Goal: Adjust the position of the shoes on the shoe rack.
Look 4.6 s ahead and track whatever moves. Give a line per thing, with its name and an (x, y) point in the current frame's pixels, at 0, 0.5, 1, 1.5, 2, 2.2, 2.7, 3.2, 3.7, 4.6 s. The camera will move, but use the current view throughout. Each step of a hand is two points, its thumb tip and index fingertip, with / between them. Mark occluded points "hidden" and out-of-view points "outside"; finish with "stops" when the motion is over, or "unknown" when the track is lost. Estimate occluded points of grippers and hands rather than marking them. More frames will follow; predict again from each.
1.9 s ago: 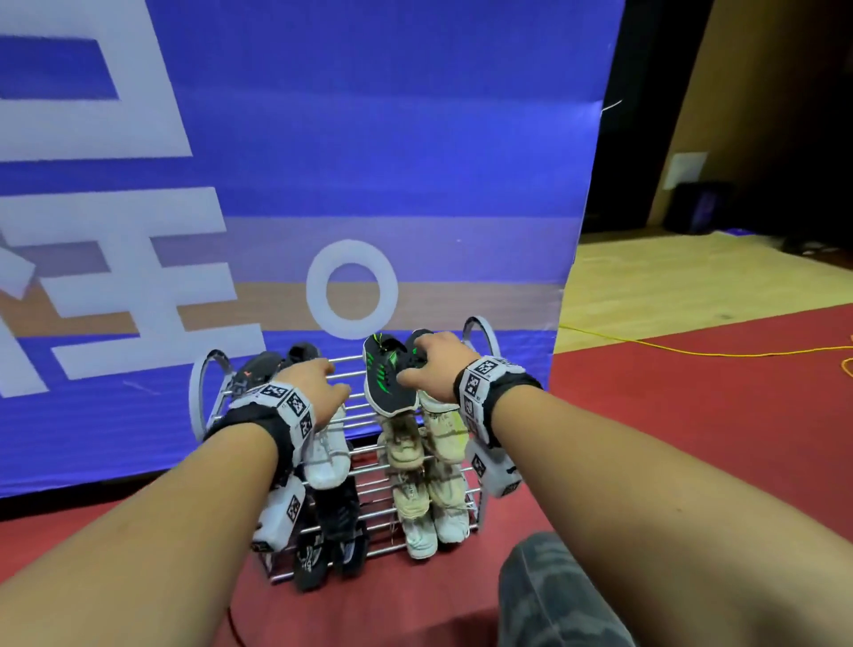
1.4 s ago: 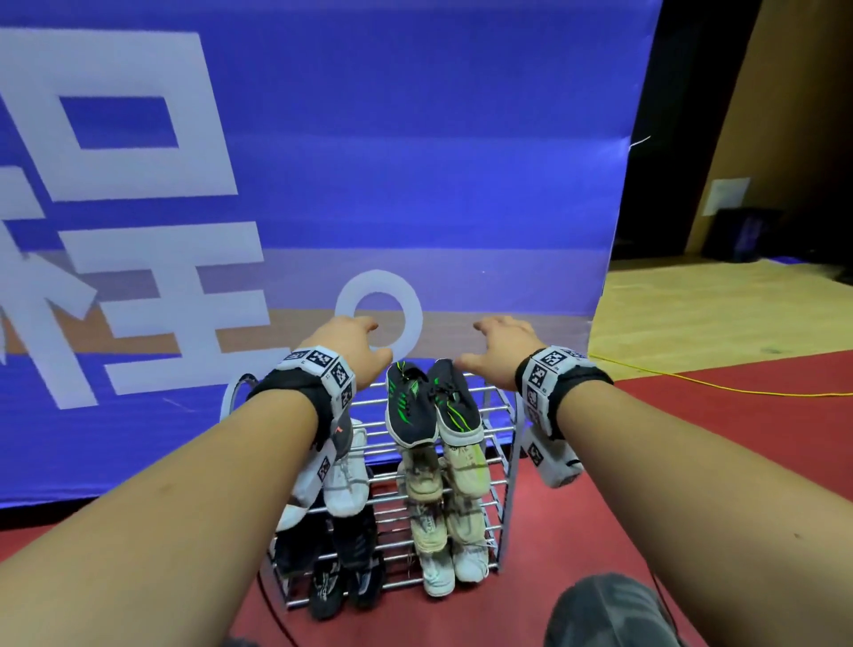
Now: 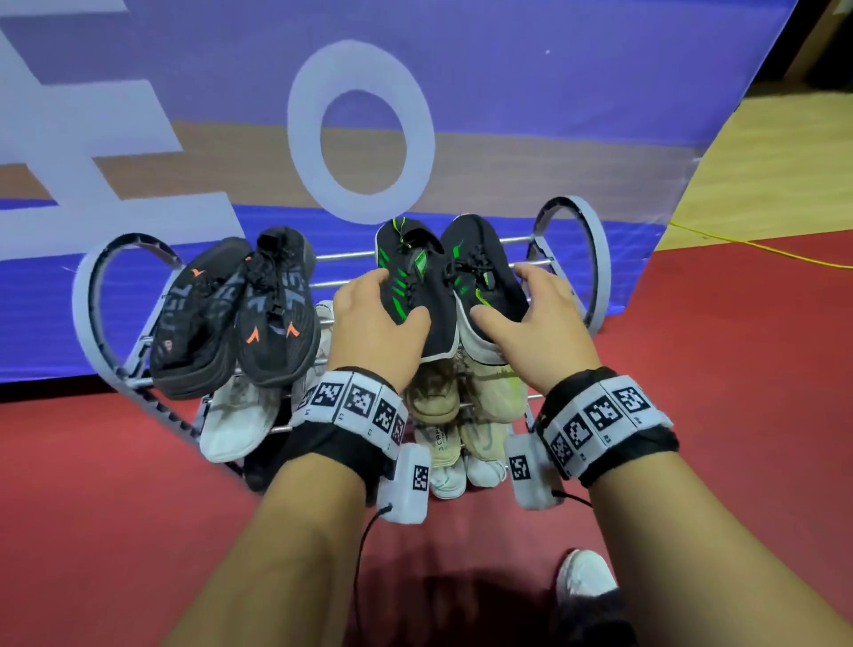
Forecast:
black sneaker with green stripes: (416, 283) (415, 276) (416, 277) (414, 276) (379, 246) (351, 227) (364, 197) (468, 228) (457, 233) (413, 228)
black sneaker with green stripes: (482, 283) (473, 283) (475, 278) (472, 275) (460, 268) (429, 262) (390, 275) (438, 301) stops
left hand: (417, 307)/(385, 270) (461, 339)/(404, 274) (460, 346)/(408, 277) (458, 344)/(405, 278) (398, 279)/(357, 249) (367, 263)/(319, 233) (371, 258)/(337, 218) (392, 272)/(403, 245) (356, 234)/(347, 216) (402, 242)/(403, 226)
right hand: (476, 306)/(505, 271) (475, 309)/(506, 271) (463, 321)/(506, 271) (456, 331)/(503, 270) (457, 324)/(498, 263) (431, 315)/(478, 256) (436, 274)/(473, 250) (623, 193)/(572, 223) (579, 227)/(556, 216) (505, 247)/(517, 241)

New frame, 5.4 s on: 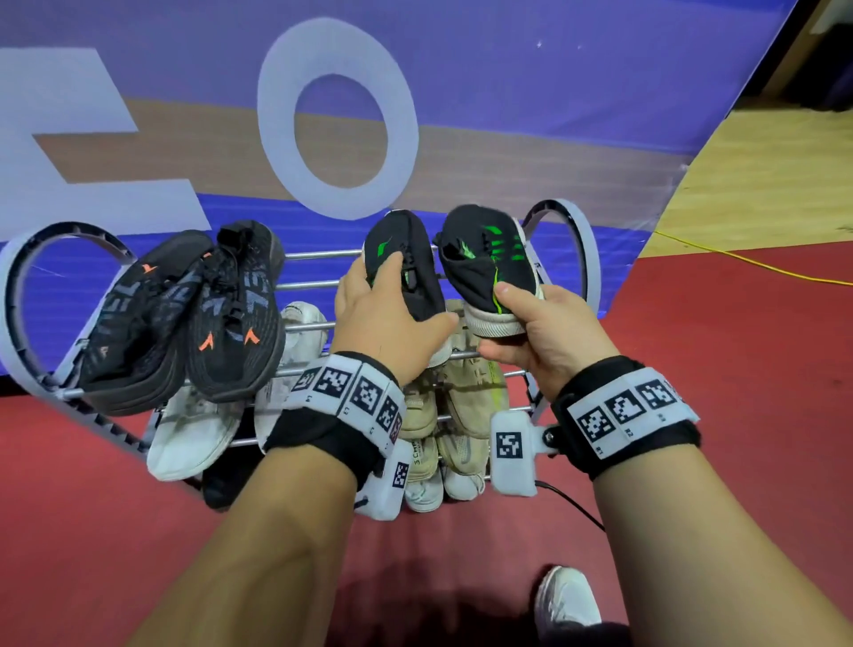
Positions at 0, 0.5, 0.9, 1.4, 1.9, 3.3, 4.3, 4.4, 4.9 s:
black sneaker with green stripes: (488, 267) (494, 273) (484, 275) (482, 275) (480, 277) stops
black sneaker with green stripes: (404, 273) (408, 280) (413, 279) (415, 283) (413, 285) (399, 297) stops
dark sneaker with orange marks: (237, 311) (237, 311) (237, 311) (237, 311) (237, 311) (237, 311) (217, 312) (225, 309) (260, 309)
dark sneaker with orange marks: (144, 321) (144, 321) (144, 321) (144, 321) (144, 321) (144, 321) (133, 312) (136, 312) (161, 313)
left hand: (452, 313)/(398, 252) (458, 357)/(400, 280) (461, 351)/(401, 293) (466, 356)/(404, 293) (464, 361)/(407, 302) (210, 286)/(183, 237) (158, 384)/(105, 343) (159, 381)/(99, 339) (191, 377)/(125, 336)
right hand: (494, 287)/(489, 297) (470, 342)/(531, 313) (461, 343)/(514, 318) (466, 348)/(507, 320) (466, 348)/(507, 317) (345, 299)/(351, 283) (244, 367)/(273, 373) (254, 366)/(284, 369) (275, 369)/(298, 357)

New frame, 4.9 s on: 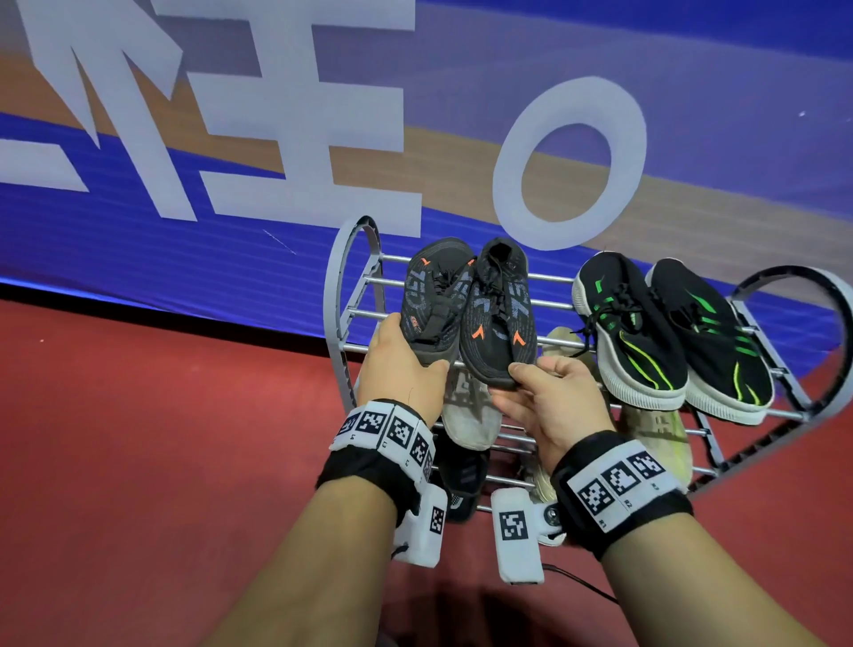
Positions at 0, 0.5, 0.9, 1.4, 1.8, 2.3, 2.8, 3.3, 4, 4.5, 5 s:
dark sneaker with orange marks: (498, 313) (495, 314) (508, 308) (596, 179) (740, 87) outside outside outside (508, 293) (509, 298) (496, 300)
dark sneaker with orange marks: (435, 300) (431, 302) (432, 294) (442, 341) (442, 341) (442, 341) (442, 341) (439, 315) (436, 292) stops
left hand: (443, 358)/(399, 312) (438, 359)/(389, 311) (434, 338)/(389, 291) (527, 203)/(496, 127) (604, 228)/outside (747, 128)/(627, 189) (844, 6)/(739, 101) (733, 37)/(692, 113) (439, 332)/(401, 293) (445, 357)/(414, 307) (448, 349)/(396, 287)
right hand: (510, 368)/(524, 362) (507, 370)/(519, 350) (521, 361)/(531, 338) (777, 179)/(740, 114) outside unknown

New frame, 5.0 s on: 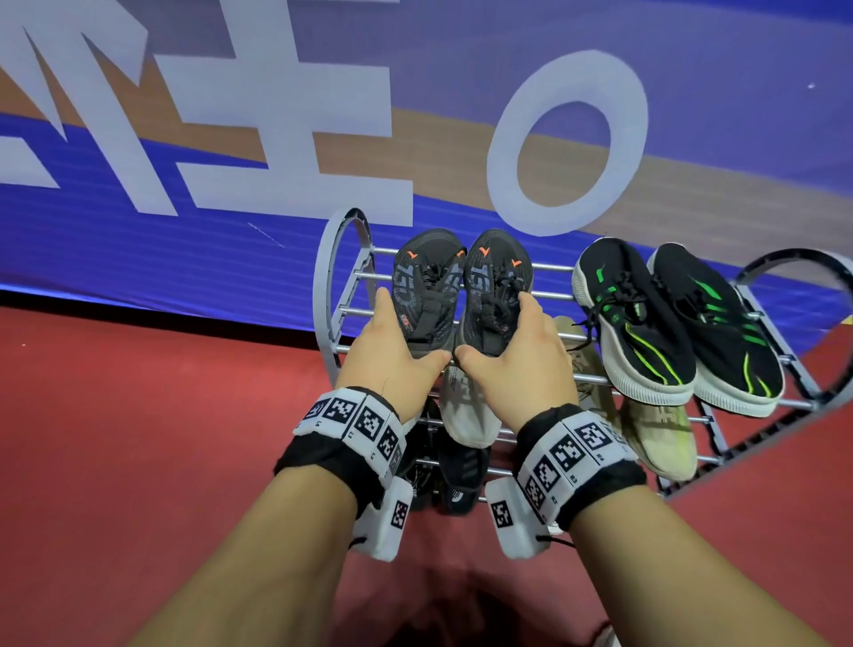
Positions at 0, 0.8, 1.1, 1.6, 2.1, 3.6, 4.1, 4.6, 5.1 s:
beige sneaker: (661, 439) (661, 439) (661, 439) (661, 439) (661, 439) (661, 439) (673, 424) (759, 467) (847, 541)
left hand: (446, 348)/(389, 284) (456, 354)/(394, 290) (455, 353)/(396, 292) (452, 351)/(391, 288) (459, 346)/(402, 286) (619, 460)/(616, 462) (613, 440)/(614, 443) (685, 454)/(696, 463) (750, 472)/(699, 479)
right hand: (460, 347)/(514, 297) (464, 349)/(517, 298) (463, 350)/(509, 303) (465, 352)/(510, 297) (466, 349)/(507, 299) (703, 451)/(689, 455) (678, 452)/(670, 448) (832, 518)/(798, 481) outside

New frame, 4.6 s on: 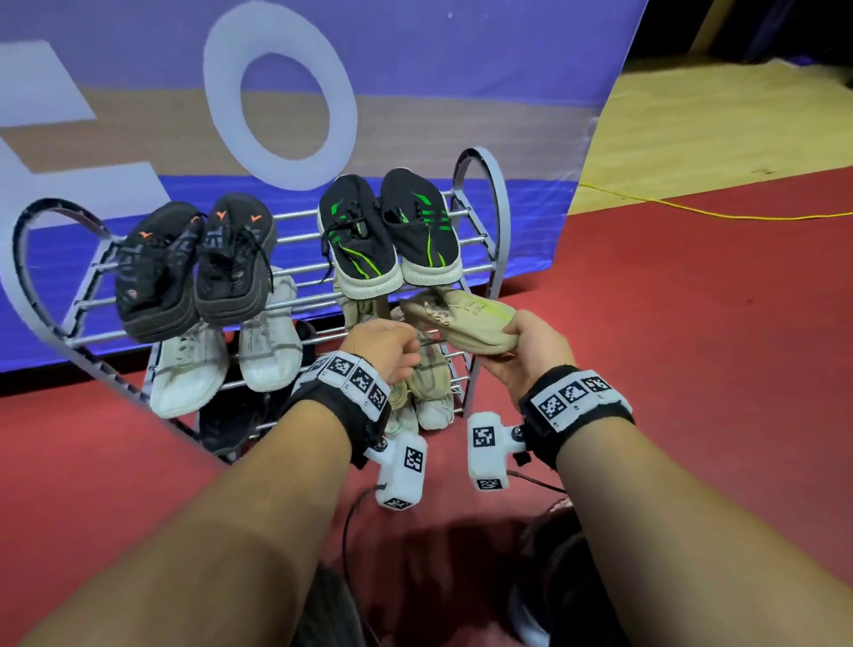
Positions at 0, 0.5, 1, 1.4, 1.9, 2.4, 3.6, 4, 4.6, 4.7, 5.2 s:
beige sneaker: (460, 320) (482, 343) (364, 392) (296, 352) (298, 322) (372, 322) (385, 325) (386, 328) (387, 329) (387, 329) (384, 315)
beige sneaker: (365, 310) (365, 310) (365, 310) (366, 332) (377, 322) (462, 310) (432, 317) stops
left hand: (412, 329)/(417, 333) (406, 320)/(397, 340) (332, 404)/(335, 415) (285, 374)/(289, 384) (286, 335)/(293, 353) (374, 311)/(371, 318) (385, 350)/(365, 341) (390, 352)/(371, 343) (388, 356)/(377, 344) (388, 355)/(378, 346) (347, 349)/(342, 356)
right hand: (502, 337)/(494, 322) (561, 317)/(558, 322) (417, 342)/(414, 347) (397, 337)/(398, 354) (389, 325)/(390, 334) (473, 317)/(472, 331) (439, 335)/(439, 343) (435, 340)/(448, 323) (436, 338)/(442, 325) (435, 340)/(440, 327) (432, 330)/(446, 335)

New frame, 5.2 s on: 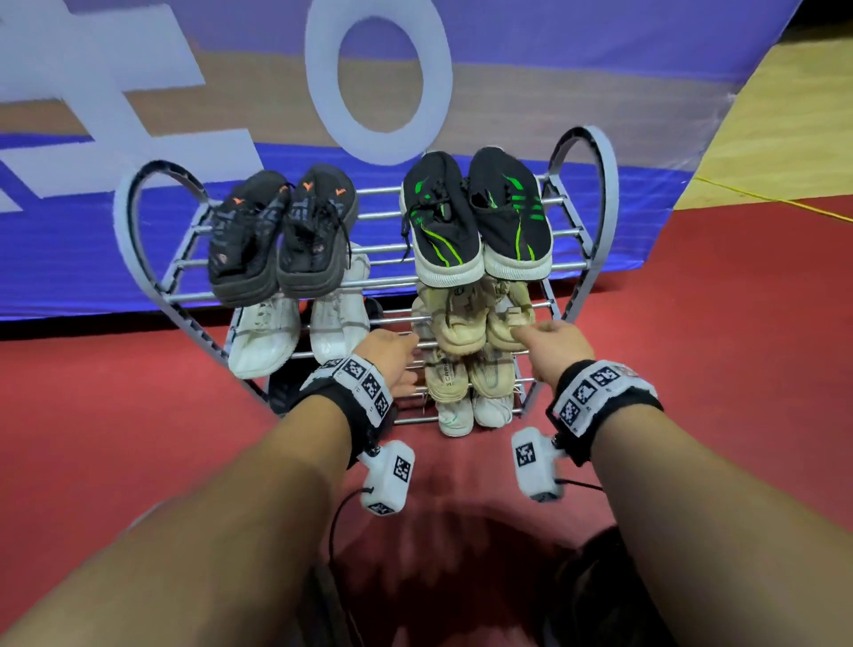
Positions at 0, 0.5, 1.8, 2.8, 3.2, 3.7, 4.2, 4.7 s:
white sneaker: (340, 315) (340, 315) (340, 315) (364, 322) (399, 313) (388, 345) (349, 362) (316, 337)
left hand: (416, 336)/(410, 342) (319, 302)/(300, 289) (295, 339)/(292, 348) (329, 326)/(330, 328) (329, 314)/(328, 324) (303, 295)/(310, 322) (286, 353)/(299, 367) (286, 321)/(293, 342)
right hand: (508, 328)/(520, 334) (424, 303)/(459, 264) (332, 341)/(335, 336) (370, 344)/(372, 330) (432, 335)/(427, 325) (452, 330)/(449, 325) (392, 301)/(397, 308) (320, 321)/(332, 325)

